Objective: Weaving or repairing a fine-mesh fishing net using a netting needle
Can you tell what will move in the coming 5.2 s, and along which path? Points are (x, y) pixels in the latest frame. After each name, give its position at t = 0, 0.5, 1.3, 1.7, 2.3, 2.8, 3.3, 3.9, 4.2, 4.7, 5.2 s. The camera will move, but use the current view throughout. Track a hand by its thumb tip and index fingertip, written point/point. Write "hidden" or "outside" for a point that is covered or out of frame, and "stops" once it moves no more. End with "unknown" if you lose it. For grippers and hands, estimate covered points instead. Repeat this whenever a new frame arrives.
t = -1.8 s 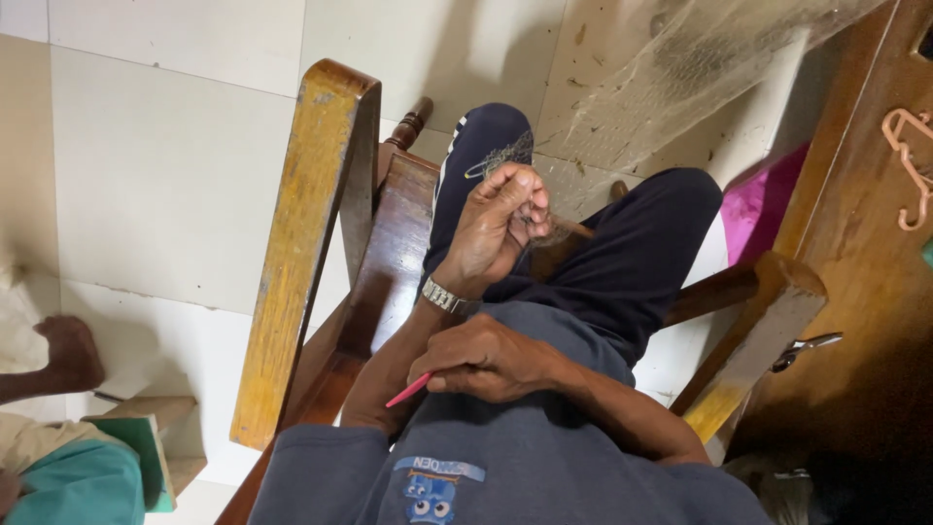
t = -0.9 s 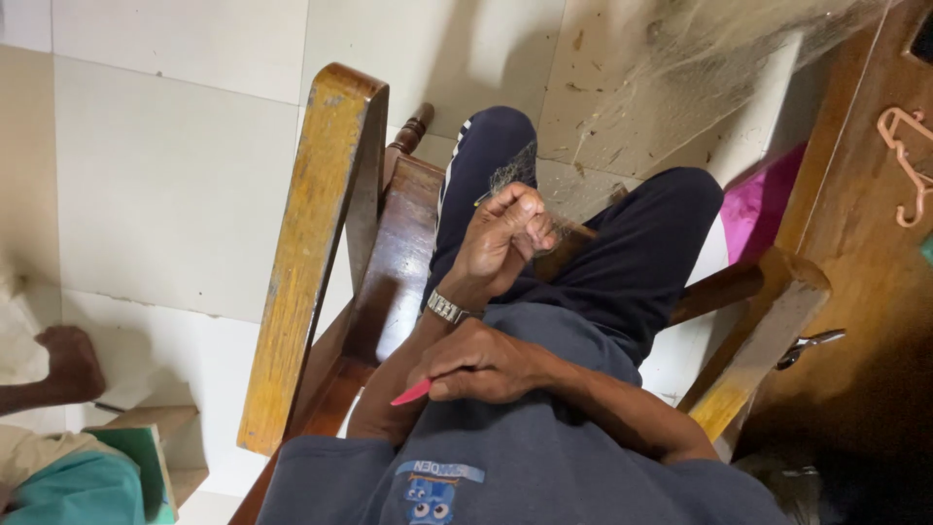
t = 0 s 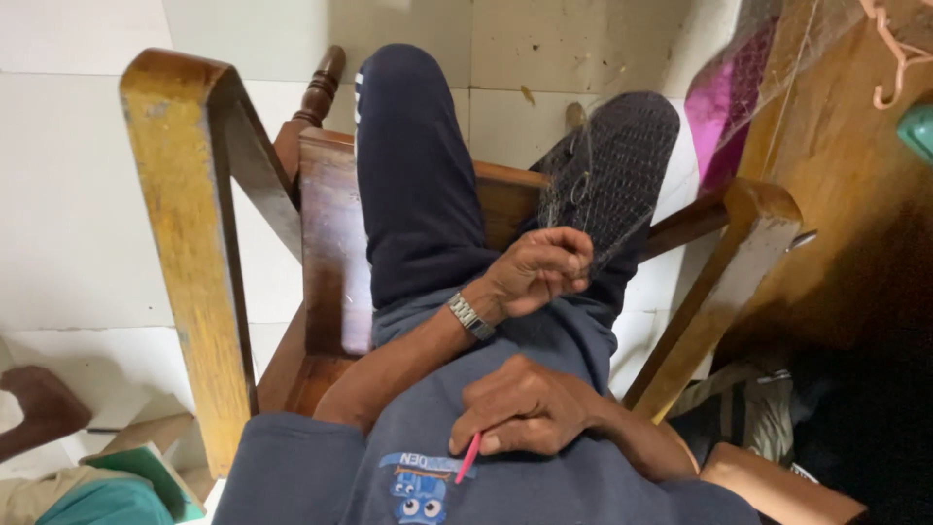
pink netting needle: (472, 449) (438, 436) (358, 457) (329, 466) (346, 421) (317, 485) (311, 477) (298, 487) (362, 412) (399, 443) (497, 258)
fine-mesh fishing net: (671, 124) (630, 86) (583, 41) (557, 36) (544, 21) (551, 17) (541, 9) (550, 8) outside outside outside
left hand: (580, 268)/(588, 252) (495, 236)/(490, 226) (457, 206)/(451, 185) (469, 183)/(443, 172) (445, 218)/(431, 196) (463, 205)/(434, 205) (433, 225)/(426, 211) (458, 210)/(426, 202) (449, 197)/(422, 188) (455, 226)/(433, 206) (452, 234)/(439, 214)
right hand: (480, 445)/(453, 447) (444, 436)/(420, 436) (368, 453)/(336, 448) (340, 461)/(308, 457) (360, 427)/(337, 417) (336, 480)/(302, 470) (327, 474)/(297, 463) (312, 487)/(290, 474) (369, 417)/(350, 411) (395, 448)/(378, 443) (502, 278)/(488, 251)

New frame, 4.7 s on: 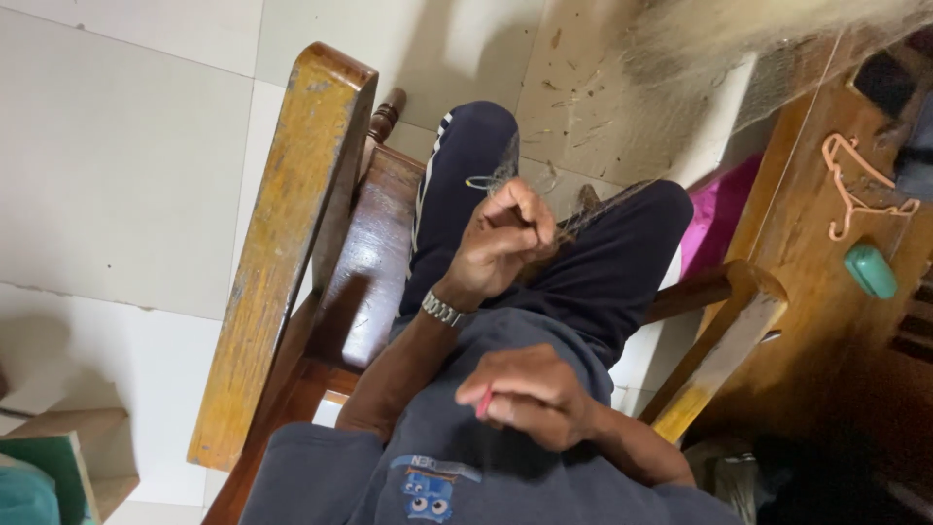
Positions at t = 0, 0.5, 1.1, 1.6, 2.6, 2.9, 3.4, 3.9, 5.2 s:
pink netting needle: (484, 401) (580, 265) (578, 267) (567, 222) (363, 391) (327, 391) (319, 390) (299, 405) (351, 413)
fine-mesh fishing net: (692, 73) (673, 76) (677, 86) (682, 89) (683, 96) (683, 97) (688, 97) (684, 94) (672, 160)
left hand: (540, 235)/(524, 217) (541, 240)/(532, 222) (539, 237)/(533, 222) (553, 243)/(554, 224) (540, 231)/(528, 220) (554, 243)/(530, 218) (559, 228)/(530, 219) (544, 236)/(526, 223) (570, 290)/(553, 276)
right hand: (482, 403)/(462, 400) (579, 283)/(574, 257) (590, 278)/(583, 258) (574, 232)/(575, 216) (411, 379)/(389, 373) (370, 374)/(350, 377) (366, 363)/(333, 381) (325, 397)/(318, 383) (386, 394)/(371, 391)

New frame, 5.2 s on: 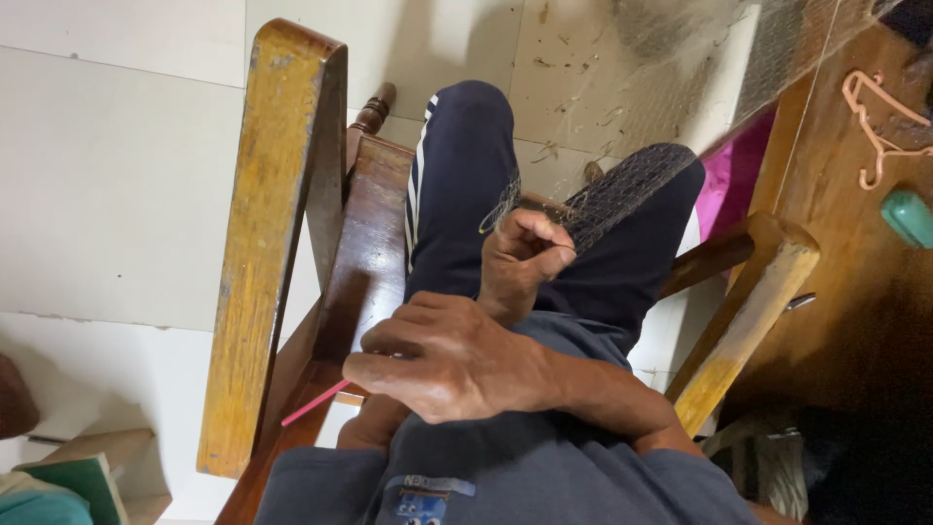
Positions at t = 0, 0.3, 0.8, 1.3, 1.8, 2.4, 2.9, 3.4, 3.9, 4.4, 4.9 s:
pink netting needle: (331, 392) (316, 460) outside outside outside (334, 515) (310, 487) (288, 488) (264, 499) (261, 491) (258, 489)
fine-mesh fishing net: (671, 95) (667, 113) (676, 115) (695, 83) (692, 91) (683, 115) (680, 125) (680, 121) (676, 114) (676, 107) (670, 106)
left hand: (572, 254)/(553, 241) (574, 267)/(549, 245) (570, 265)/(549, 251) (541, 230)/(509, 225) (566, 232)/(544, 235) (564, 266)/(554, 253) (567, 270)/(548, 254) (565, 271)/(543, 255) (562, 261)/(538, 245) (564, 253)/(540, 243) (560, 248)/(536, 238)
right hand: (367, 369)/(353, 369) (362, 415)/(338, 431) (346, 507)/(324, 486) outside (373, 504)/(341, 490) (368, 483)/(347, 483) (350, 451)/(320, 456) (320, 452)/(301, 456) (292, 477)/(283, 463) (283, 474)/(277, 458) (282, 476)/(274, 455)

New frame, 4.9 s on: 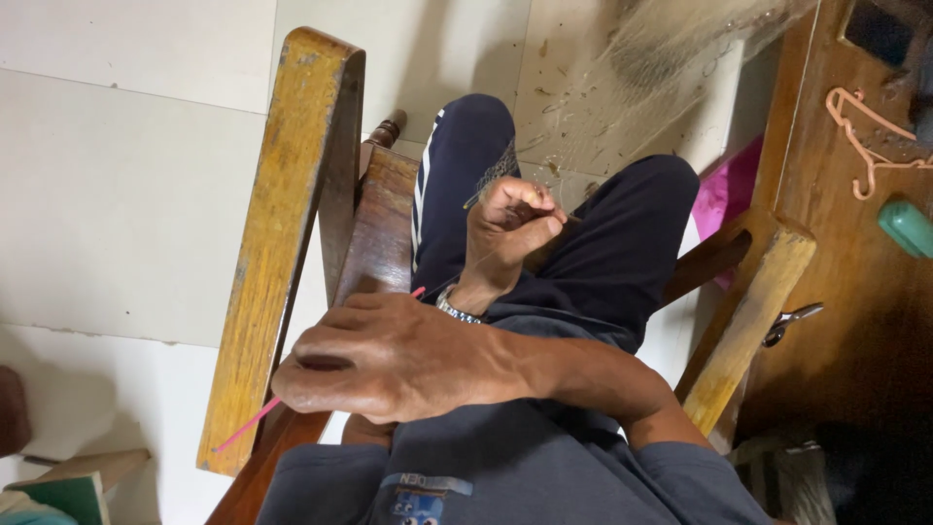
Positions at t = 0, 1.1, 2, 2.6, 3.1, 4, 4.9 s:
pink netting needle: (268, 407) (579, 124) (655, 163) (649, 169) (606, 188) (621, 190) (532, 249)
fine-mesh fishing net: (656, 80) outside (694, 38) (688, 47) (688, 50) (689, 60) (677, 75)
left hand: (560, 222)/(537, 211) (562, 209)/(540, 202) (578, 214)/(552, 203) (579, 217)/(556, 208) (581, 221)/(558, 212) (590, 227)/(572, 213) (567, 238)/(576, 206)
right hand: (292, 394)/(285, 380) (634, 94)/(596, 120) (667, 152)/(630, 173) (648, 155)/(628, 176) (628, 165)/(615, 176) (635, 166)/(635, 173) (520, 267)/(531, 234)

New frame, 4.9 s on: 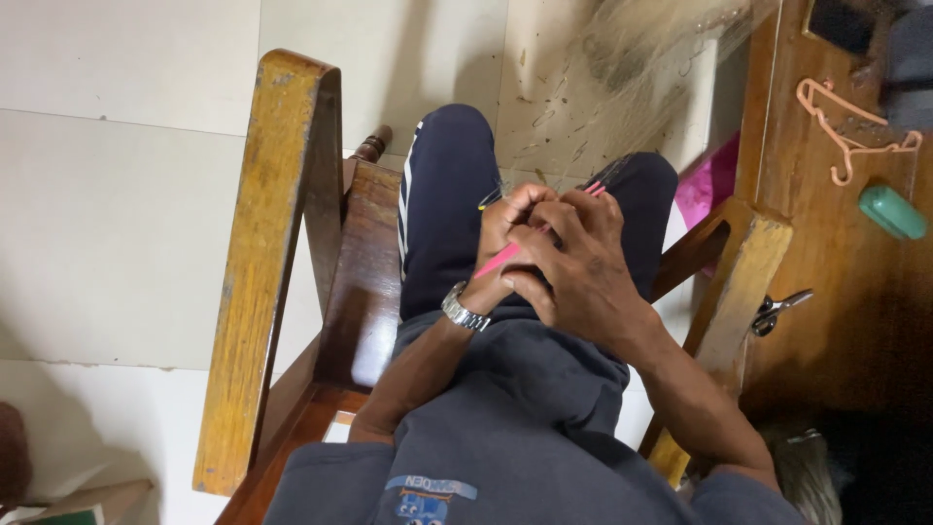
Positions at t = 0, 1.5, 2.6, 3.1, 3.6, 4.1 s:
pink netting needle: (510, 251) (472, 483) (632, 180) (619, 169) (555, 221) (562, 213)
fine-mesh fishing net: (639, 76) (653, 106) (628, 74) (632, 64) (636, 59) (636, 56)
left hand: (545, 238)/(554, 207) (536, 245)/(521, 227) (534, 219)/(516, 212) (532, 218)/(517, 213) (536, 217)/(527, 209) (535, 214)/(527, 206)
right hand: (500, 269)/(508, 236) (486, 481)/(471, 471) (620, 184)/(591, 199) (631, 174)/(591, 184) (576, 213)/(544, 202) (582, 207)/(564, 198)

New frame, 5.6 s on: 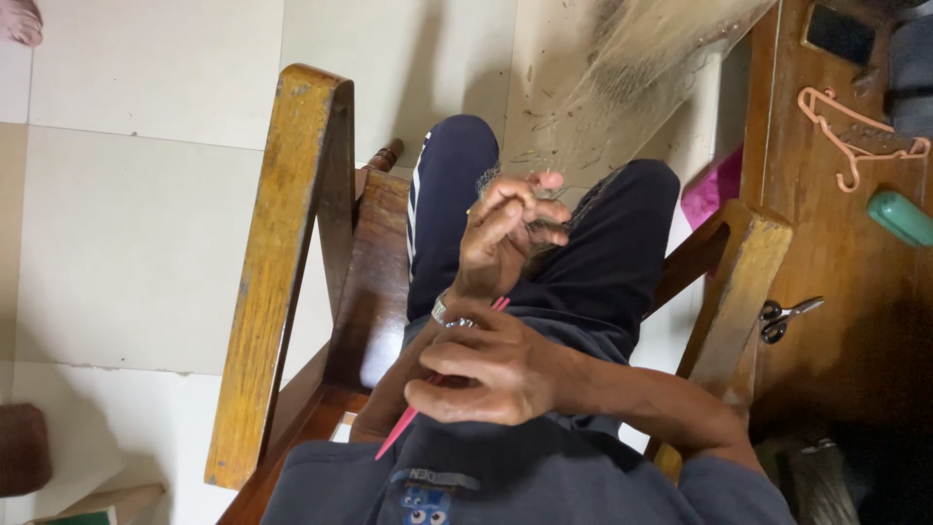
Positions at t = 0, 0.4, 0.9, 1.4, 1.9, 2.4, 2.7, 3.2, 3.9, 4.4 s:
pink netting needle: (410, 413) (384, 413) (376, 424) (354, 448) (332, 451) (276, 430) (264, 444) (251, 469) (467, 164) (590, 226)
fine-mesh fishing net: (641, 80) (636, 81) (637, 84) (638, 86) (632, 86) (634, 85) (624, 82) (612, 81) (631, 68) (632, 83)
left hand: (516, 205)/(530, 208) (524, 223)/(528, 215) (529, 228)/(520, 217) (528, 235)/(515, 221) (524, 251)/(508, 229) (531, 258)/(504, 234) (530, 248)/(495, 229) (527, 237)/(496, 215) (517, 213)/(504, 204) (530, 212)/(519, 207)
right hand: (425, 391)/(410, 391) (364, 408)/(358, 418) (358, 424)/(346, 433) (344, 456)/(322, 457) (322, 465)/(296, 460) (259, 445)/(229, 445) (245, 450)/(215, 448) (280, 428)/(259, 403) (484, 171)/(479, 161) (616, 226)/(605, 219)

